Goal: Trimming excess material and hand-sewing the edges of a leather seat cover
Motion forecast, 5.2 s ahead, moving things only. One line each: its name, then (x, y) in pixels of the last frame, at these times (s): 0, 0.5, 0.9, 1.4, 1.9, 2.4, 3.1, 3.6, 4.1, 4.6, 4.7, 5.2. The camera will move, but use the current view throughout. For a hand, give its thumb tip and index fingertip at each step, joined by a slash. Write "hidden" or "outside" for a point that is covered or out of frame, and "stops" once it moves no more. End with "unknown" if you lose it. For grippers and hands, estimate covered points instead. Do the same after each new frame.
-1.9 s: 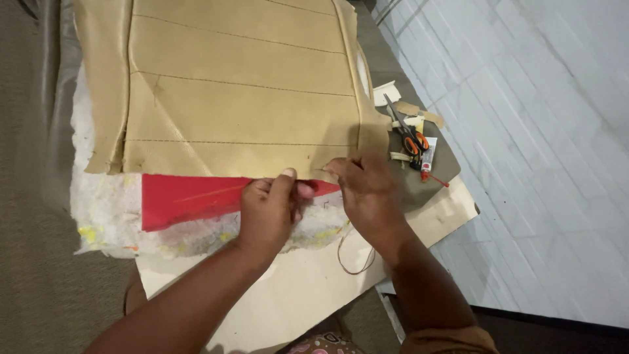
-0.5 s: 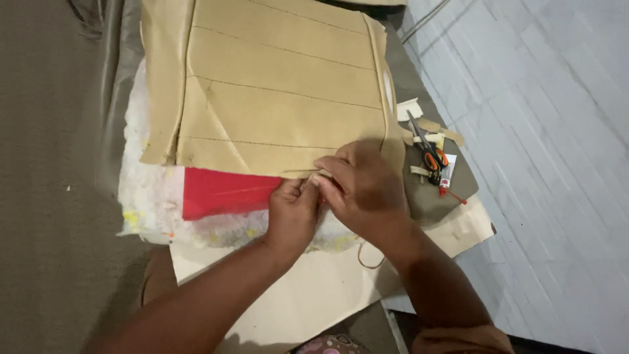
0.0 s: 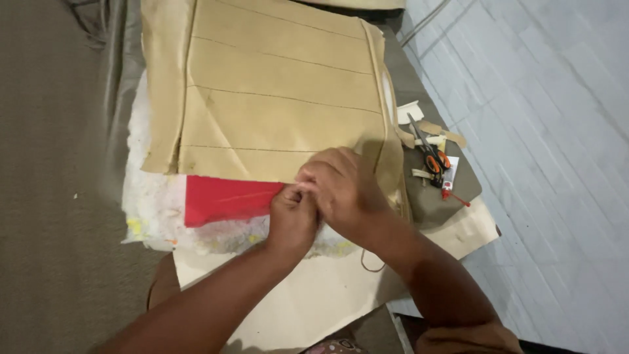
sewing needle with brown thread: (298, 182) (319, 149) (351, 272) (324, 194) (336, 317) (338, 189) (337, 183) (335, 185) (334, 184) (331, 180) (327, 181) (301, 168)
left hand: (307, 187)/(316, 204) (316, 185)/(319, 200) (313, 184)/(317, 205) (309, 186)/(317, 204) (310, 182)/(311, 212) (324, 188)/(319, 211) (319, 191)/(321, 203) (322, 189)/(325, 205) (295, 177)/(309, 194) (291, 173)/(304, 188) (292, 171)/(308, 191) (305, 176)/(308, 192)
right hand: (295, 182)/(301, 177) (349, 158)/(336, 157) (349, 267)/(344, 268) (320, 192)/(324, 190) (349, 315)/(360, 323) (355, 192)/(346, 185) (357, 185)/(348, 184) (355, 184)/(342, 182) (345, 185)/(339, 182) (349, 179)/(337, 179) (348, 178)/(334, 180) (333, 177)/(332, 175)

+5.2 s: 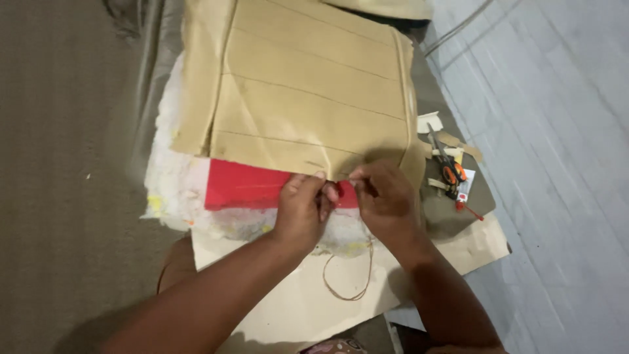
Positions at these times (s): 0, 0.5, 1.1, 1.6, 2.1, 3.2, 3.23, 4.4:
sewing needle with brown thread: (322, 166) (303, 165) (299, 168) (333, 255) (326, 188) (358, 184) (352, 182) (342, 180)
left hand: (324, 175)/(326, 190) (322, 175)/(327, 180) (320, 177)/(326, 181) (321, 177)/(314, 202) (312, 174)/(319, 195) (343, 184)/(341, 199) (342, 184)/(342, 198) (333, 183)/(331, 198)
right hand: (353, 177)/(353, 176) (323, 172)/(327, 166) (310, 173)/(314, 161) (343, 261)/(344, 274) (320, 192)/(333, 186) (374, 192)/(373, 191) (373, 192)/(370, 187) (357, 180)/(348, 175)

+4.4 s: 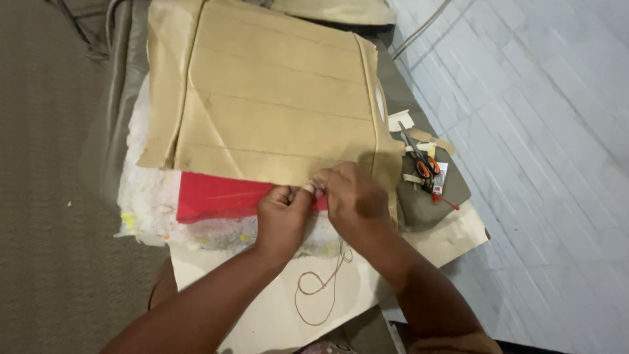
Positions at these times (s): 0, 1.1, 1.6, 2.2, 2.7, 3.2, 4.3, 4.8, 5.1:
sewing needle with brown thread: (314, 182) (303, 184) (275, 169) (299, 269) (303, 183) (306, 202) (326, 183) (316, 183) (321, 181)
left hand: (307, 186)/(307, 200) (287, 169)/(302, 193) (292, 184)/(296, 186) (296, 177)/(297, 188) (301, 179)/(301, 184) (298, 179)/(298, 187) (314, 187)/(310, 207) (308, 188)/(307, 203) (281, 174)/(281, 191)
right hand: (329, 181)/(319, 177) (316, 178)/(312, 175) (287, 177)/(292, 171) (308, 276)/(302, 291) (300, 190)/(309, 183) (306, 217)/(315, 216) (351, 191)/(340, 186) (341, 185)/(333, 186) (332, 181)/(327, 181)

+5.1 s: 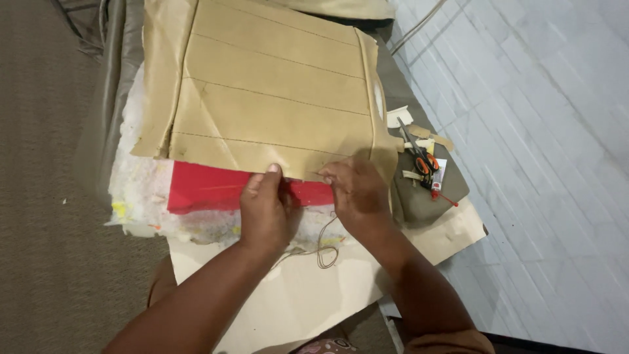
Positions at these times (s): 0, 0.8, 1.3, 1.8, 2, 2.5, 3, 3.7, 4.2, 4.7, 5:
sewing needle with brown thread: (319, 174) (256, 173) (275, 188) (292, 201) (304, 289) (333, 183) (329, 178) (349, 177) (352, 184) (338, 183) (342, 178)
left hand: (279, 166)/(278, 184) (271, 180)/(279, 191) (272, 170)/(286, 182) (270, 170)/(282, 181) (270, 168)/(286, 184) (310, 186)/(308, 204) (307, 185)/(306, 206) (316, 182)/(315, 195) (326, 185)/(317, 198) (324, 187)/(315, 204) (308, 177)/(312, 197)
right hand: (330, 174)/(325, 174) (280, 167)/(287, 166) (300, 292)/(302, 289) (286, 211)/(297, 216) (303, 284)/(314, 288) (348, 187)/(345, 179) (347, 181)/(341, 185) (362, 182)/(359, 184) (368, 192)/(359, 186) (348, 185)/(343, 183) (349, 180)/(344, 177)

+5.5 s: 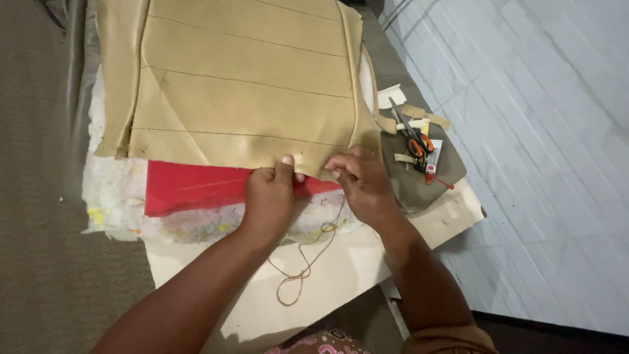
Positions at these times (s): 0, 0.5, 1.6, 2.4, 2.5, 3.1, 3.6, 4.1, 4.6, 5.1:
sewing needle with brown thread: (325, 169) (315, 167) (277, 246) (302, 203) (288, 256) (332, 169) (331, 172) (324, 172) (328, 169) (322, 169)
left hand: (288, 159)/(303, 181) (297, 161)/(304, 185) (293, 171)/(292, 191) (293, 162)/(290, 187) (291, 163)/(288, 183) (307, 180)/(301, 198) (306, 177)/(306, 195) (306, 178)/(304, 194) (295, 163)/(300, 186) (296, 158)/(305, 179)
right hand: (333, 169)/(328, 166) (316, 166)/(315, 164) (272, 226)/(267, 231) (296, 209)/(298, 206) (282, 261)/(286, 261) (347, 176)/(338, 170) (349, 175)/(338, 174) (338, 173)/(330, 175) (338, 172)/(331, 171) (330, 169)/(323, 166)

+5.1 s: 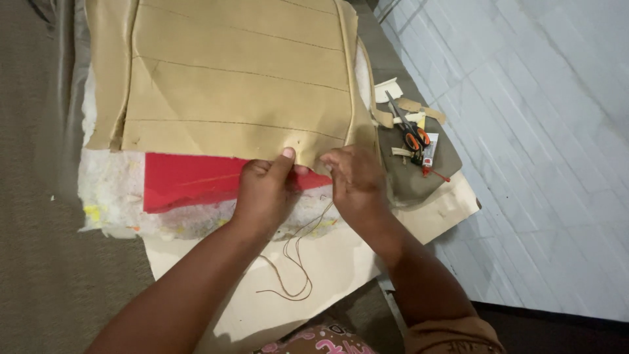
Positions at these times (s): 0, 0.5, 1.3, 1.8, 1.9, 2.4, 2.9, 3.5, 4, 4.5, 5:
sewing needle with brown thread: (320, 162) (319, 160) (286, 149) (268, 167) (277, 160) (281, 164) (281, 166) (309, 165) (311, 157) (320, 153) (321, 182)
left hand: (294, 153)/(304, 173) (294, 154)/(305, 174) (301, 167)/(299, 181) (295, 179)/(297, 187) (300, 173)/(302, 180) (296, 172)/(296, 184) (288, 170)/(290, 191) (296, 165)/(297, 185) (302, 165)/(301, 183) (299, 174)/(301, 192) (291, 161)/(293, 179)
right hand: (328, 162)/(321, 160) (328, 162)/(322, 160) (316, 157)/(320, 150) (280, 166)/(279, 163) (291, 164)/(297, 154) (285, 161)/(287, 158) (288, 166)/(283, 165) (317, 147)/(315, 147) (334, 134)/(337, 136) (372, 121)/(378, 120) (312, 196)/(317, 194)

